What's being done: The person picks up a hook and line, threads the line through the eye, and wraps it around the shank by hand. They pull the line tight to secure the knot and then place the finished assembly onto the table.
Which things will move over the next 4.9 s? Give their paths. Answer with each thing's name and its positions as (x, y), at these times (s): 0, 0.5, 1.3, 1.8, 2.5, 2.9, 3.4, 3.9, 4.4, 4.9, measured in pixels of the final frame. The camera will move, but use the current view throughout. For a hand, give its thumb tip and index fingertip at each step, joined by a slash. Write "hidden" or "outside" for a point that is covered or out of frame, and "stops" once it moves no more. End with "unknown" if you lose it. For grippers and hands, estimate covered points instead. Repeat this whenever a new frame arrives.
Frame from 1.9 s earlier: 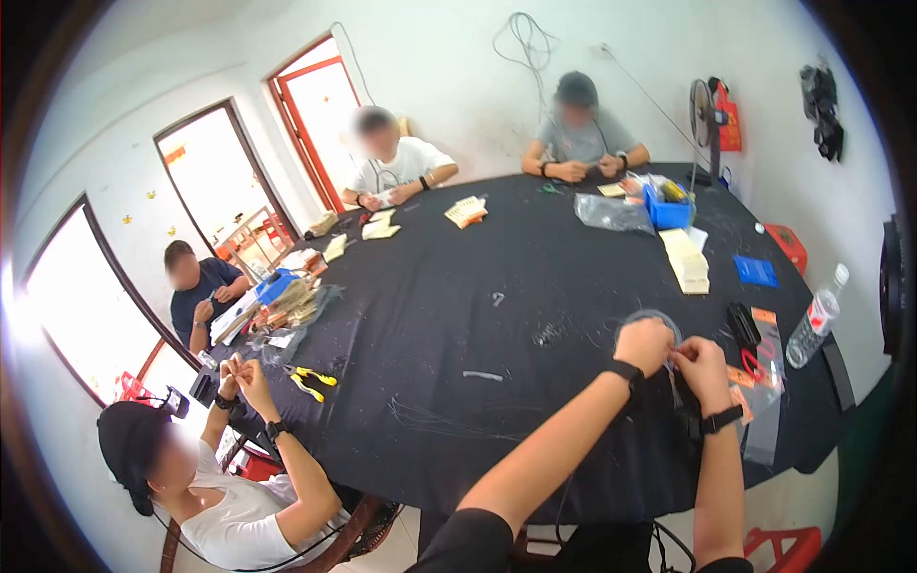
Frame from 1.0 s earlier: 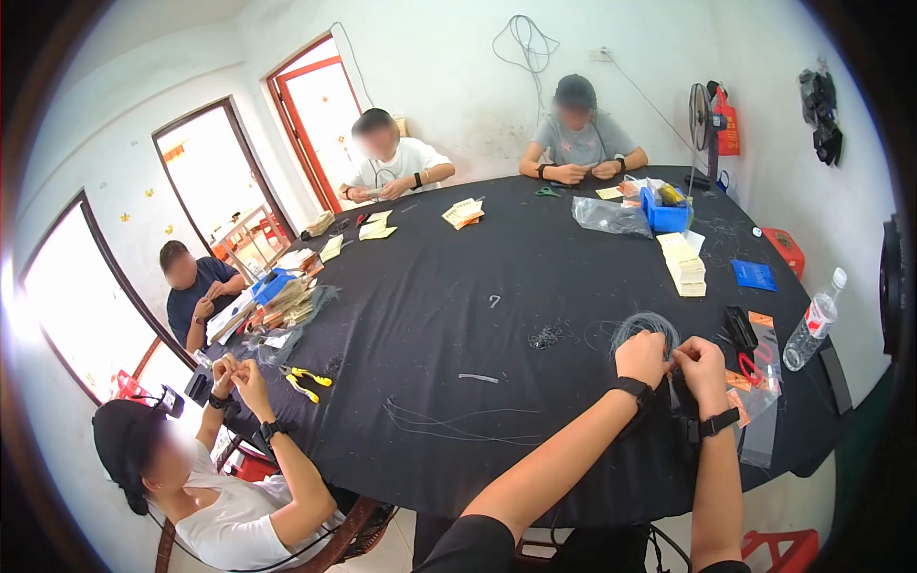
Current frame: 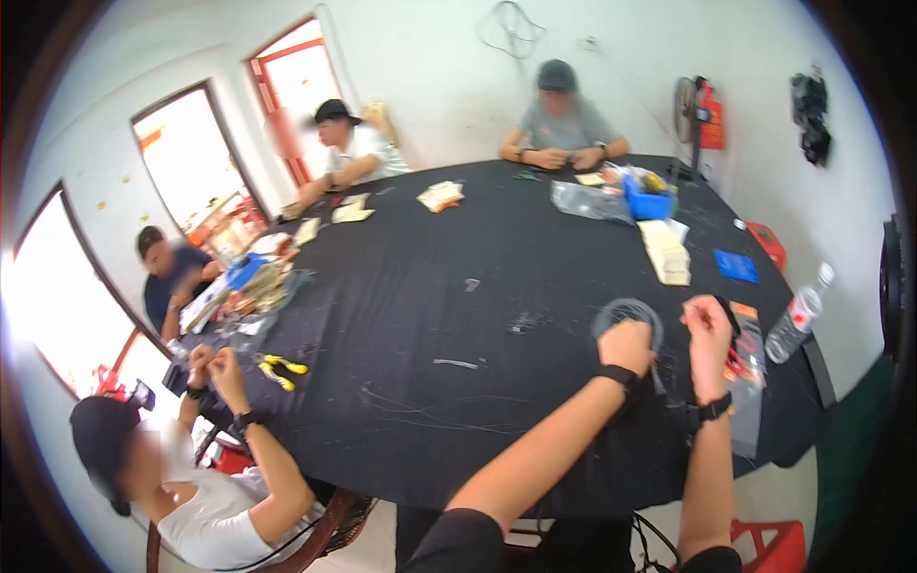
single strand of thin grey fishing line: (679, 327) (678, 330) (525, 434) (501, 399) (503, 417) (514, 429) stops
small dark fishing hook: hidden hidden hidden hidden (548, 302) (530, 363) (542, 365) (551, 380) (529, 357) (534, 365)
left hand: (649, 354)/(642, 342) (644, 312)/(637, 316) (529, 354)/(551, 351) (488, 340)/(515, 346) (487, 337)/(506, 331) (528, 370)/(543, 383) (534, 373)/(549, 379) (544, 385)/(551, 391) (522, 358)/(534, 366) (529, 363)/(537, 370)
right hand: (687, 307)/(686, 311) (703, 296)/(696, 303) (547, 482)/(556, 477) (553, 311)/(559, 309) (547, 302)/(552, 300) (537, 358)/(538, 360) (549, 355)/(547, 352) (558, 375)/(557, 372) (530, 369)/(531, 366) (534, 368)/(539, 355)

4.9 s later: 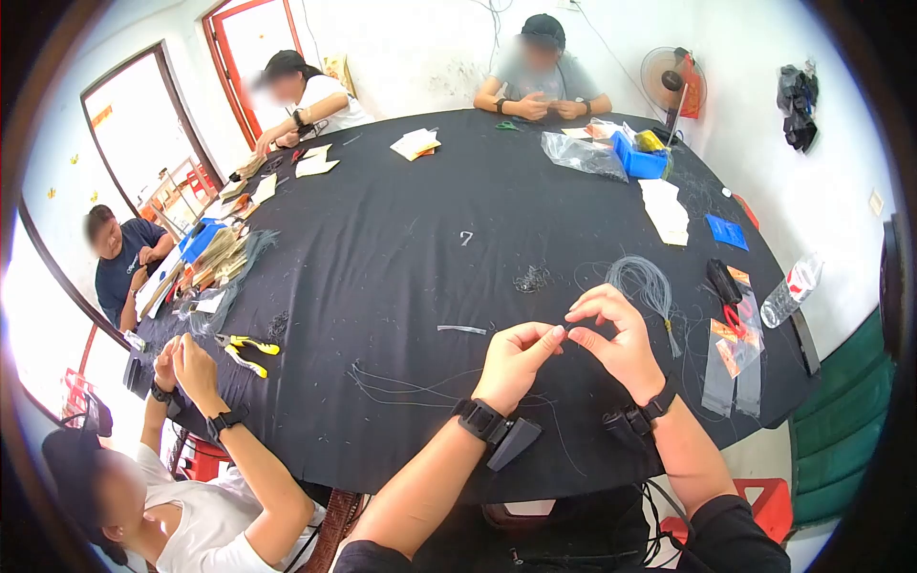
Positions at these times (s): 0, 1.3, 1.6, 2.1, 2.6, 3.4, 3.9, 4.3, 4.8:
single strand of thin grey fishing line: (550, 404) (553, 404) (553, 403) (554, 403) (554, 404) (555, 404) (552, 403) (555, 413) (568, 415)
small dark fishing hook: (566, 329) (570, 334) (573, 331) (568, 334) (570, 339) (569, 339) (555, 320) (544, 312) (535, 307)
left hand: (560, 327)/(566, 334) (566, 336)/(569, 342) (559, 329)/(569, 333) (565, 340)/(566, 341) (565, 343)/(567, 340) (567, 339)/(566, 344) (547, 324)/(553, 327) (535, 315)/(543, 318) (528, 312)/(536, 313)
right hand: (569, 333)/(574, 318) (574, 333)/(578, 332) (576, 333)/(581, 331) (572, 336)/(578, 333) (574, 336)/(581, 334) (575, 336)/(581, 333) (584, 325)/(586, 322) (540, 402)/(526, 377) (541, 393)/(524, 378)

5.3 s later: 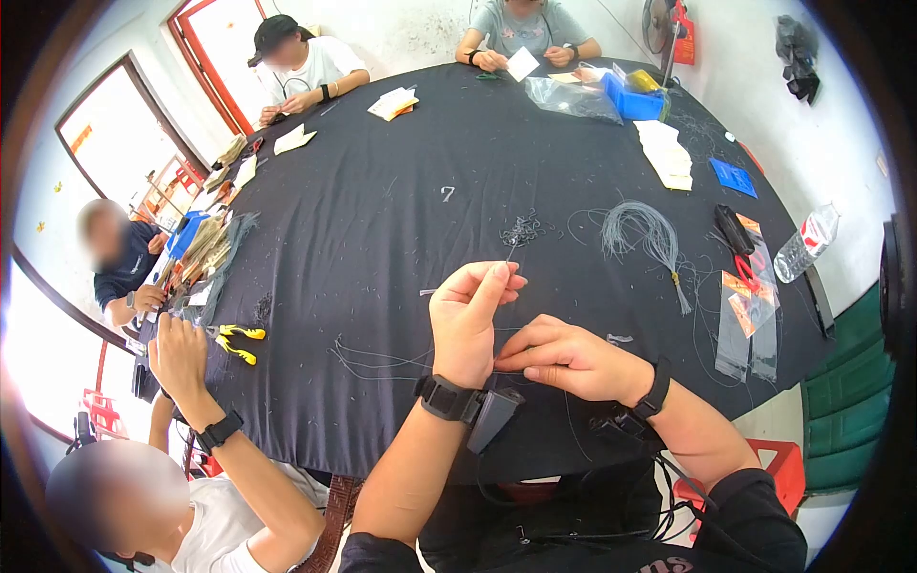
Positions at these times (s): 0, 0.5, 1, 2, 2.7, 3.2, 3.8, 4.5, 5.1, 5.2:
single strand of thin grey fishing line: (565, 398) (566, 408) (558, 382) (549, 373) (549, 375) (556, 387) (558, 403) (537, 325) (569, 296) (569, 295)
small dark fishing hook: (507, 259) (508, 260) (566, 296) (566, 299) (565, 301) (531, 272) (529, 272) (528, 276) (501, 258) (501, 257)
left hand: (499, 266)/(511, 267) (498, 268)/(510, 266) (557, 298)/(560, 303) (560, 304)/(566, 305) (554, 303)/(557, 305) (522, 278)/(531, 278) (519, 277)/(529, 278) (518, 284)/(528, 288) (492, 265)/(505, 267) (493, 266)/(505, 265)
right hand: (526, 379)/(503, 369) (525, 391)/(502, 384) (574, 296)/(571, 284) (572, 294)/(578, 299) (574, 290)/(583, 292) (543, 380)/(523, 359) (536, 389)/(512, 372) (533, 411)/(507, 400) (692, 319)/(678, 321) (717, 285)/(683, 307)

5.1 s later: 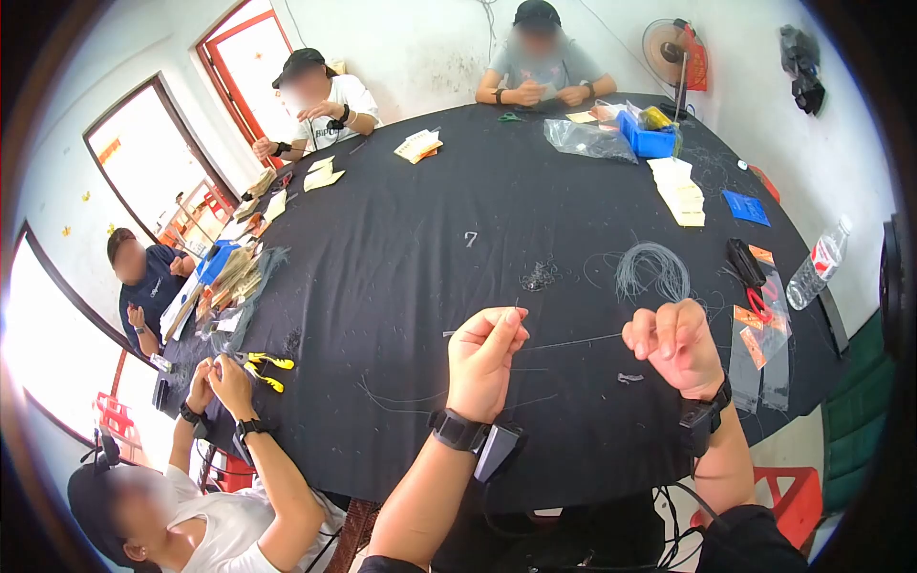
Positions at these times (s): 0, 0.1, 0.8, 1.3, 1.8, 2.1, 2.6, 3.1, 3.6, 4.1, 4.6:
single strand of thin grey fishing line: (576, 341) (576, 339) (591, 353) (577, 395) (586, 384) (571, 388) (578, 381) (581, 382) (582, 385) (582, 385) (573, 381)
small dark fishing hook: (517, 305) (517, 304) (581, 385) (573, 393) (568, 373) (574, 370) (574, 372) (574, 373) (573, 383) (573, 385) (562, 364)
left hand: (509, 311)/(520, 313) (510, 312)/(521, 311) (567, 391)/(571, 382) (562, 398)/(563, 389) (556, 377)/(558, 372) (559, 377)/(565, 371) (560, 378)/(565, 372) (557, 377)/(562, 371) (558, 386)/(562, 380) (561, 391)/(564, 384) (554, 369)/(551, 369)
right hand: (687, 360)/(676, 361) (713, 326)/(681, 348) (611, 408)/(637, 410) (608, 435)/(637, 419) (597, 385)/(572, 369) (582, 368)/(572, 358) (579, 374)/(576, 375) (589, 374)/(588, 373) (598, 388)/(592, 383) (598, 393)/(591, 388) (589, 375)/(588, 368)

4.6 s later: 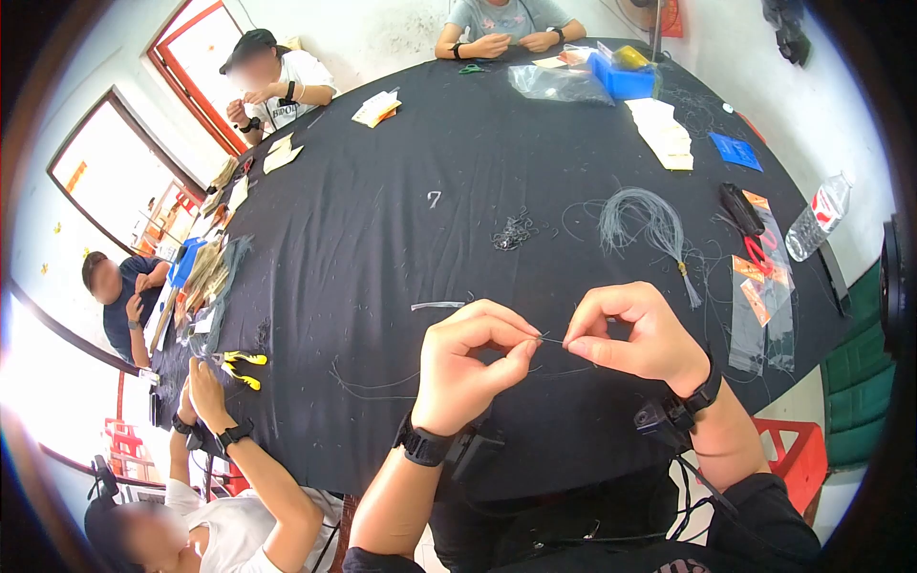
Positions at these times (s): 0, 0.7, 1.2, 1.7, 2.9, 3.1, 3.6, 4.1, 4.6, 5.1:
single strand of thin grey fishing line: (556, 358) (551, 361) (554, 368) (560, 369) (547, 366) (555, 367) (550, 329) (555, 329) (547, 351) (546, 358)
small dark fishing hook: (542, 338) (543, 341) (544, 345) (555, 355) (540, 356) (546, 348) (539, 331) (546, 339) (539, 332) (537, 334)
right hand: (574, 351)/(573, 343) (570, 339)/(576, 335) (570, 340)/(575, 332) (571, 334)/(578, 328) (551, 355)/(557, 348) (564, 342)/(568, 334) (571, 329)/(577, 323) (574, 324)/(580, 318) (564, 341)/(568, 335) (559, 351)/(565, 344)

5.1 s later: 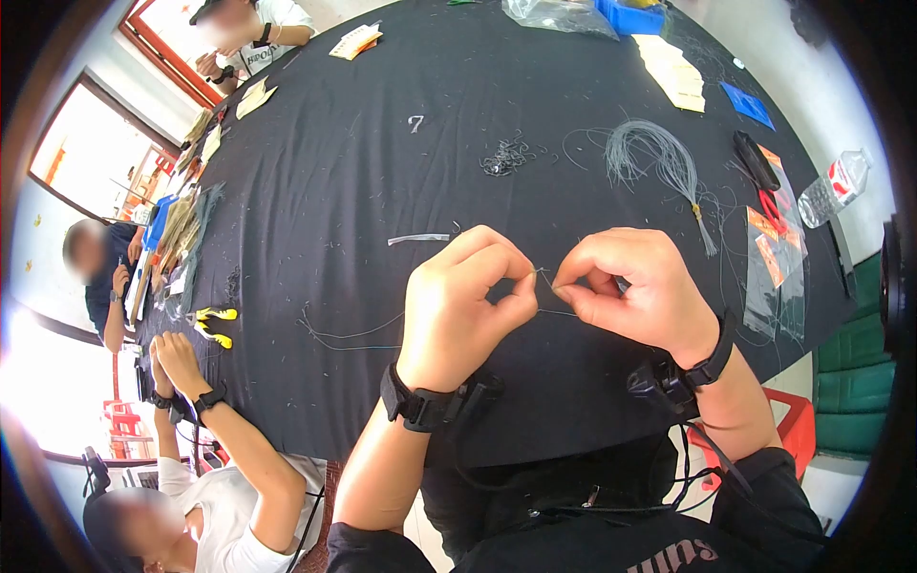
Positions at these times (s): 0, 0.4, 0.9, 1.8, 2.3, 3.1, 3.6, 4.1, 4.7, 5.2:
single strand of thin grey fishing line: (550, 301) (560, 310) (570, 312) (549, 307) (571, 315) (559, 312) (571, 317) (570, 322) stops
small dark fishing hook: (539, 271) (556, 288) (568, 297) (538, 263) (567, 297) (548, 286) (568, 293) (568, 294) (568, 295) (571, 302)
left hand: (519, 281)/(519, 278) (533, 299)/(535, 290) (541, 305)/(543, 299) (521, 275)/(520, 270) (541, 306)/(542, 299) (529, 291)/(530, 284) (545, 302)/(548, 296) (542, 298)/(546, 295) (540, 299)/(544, 298) (542, 305)/(549, 302)
right hand: (567, 293)/(575, 285) (571, 283)/(574, 275) (575, 267)/(582, 261) (560, 288)/(567, 282) (573, 270)/(582, 261) (563, 292)/(570, 281) (569, 272)/(579, 266) (572, 266)/(581, 262) (570, 276)/(580, 268) (570, 285)/(579, 276)

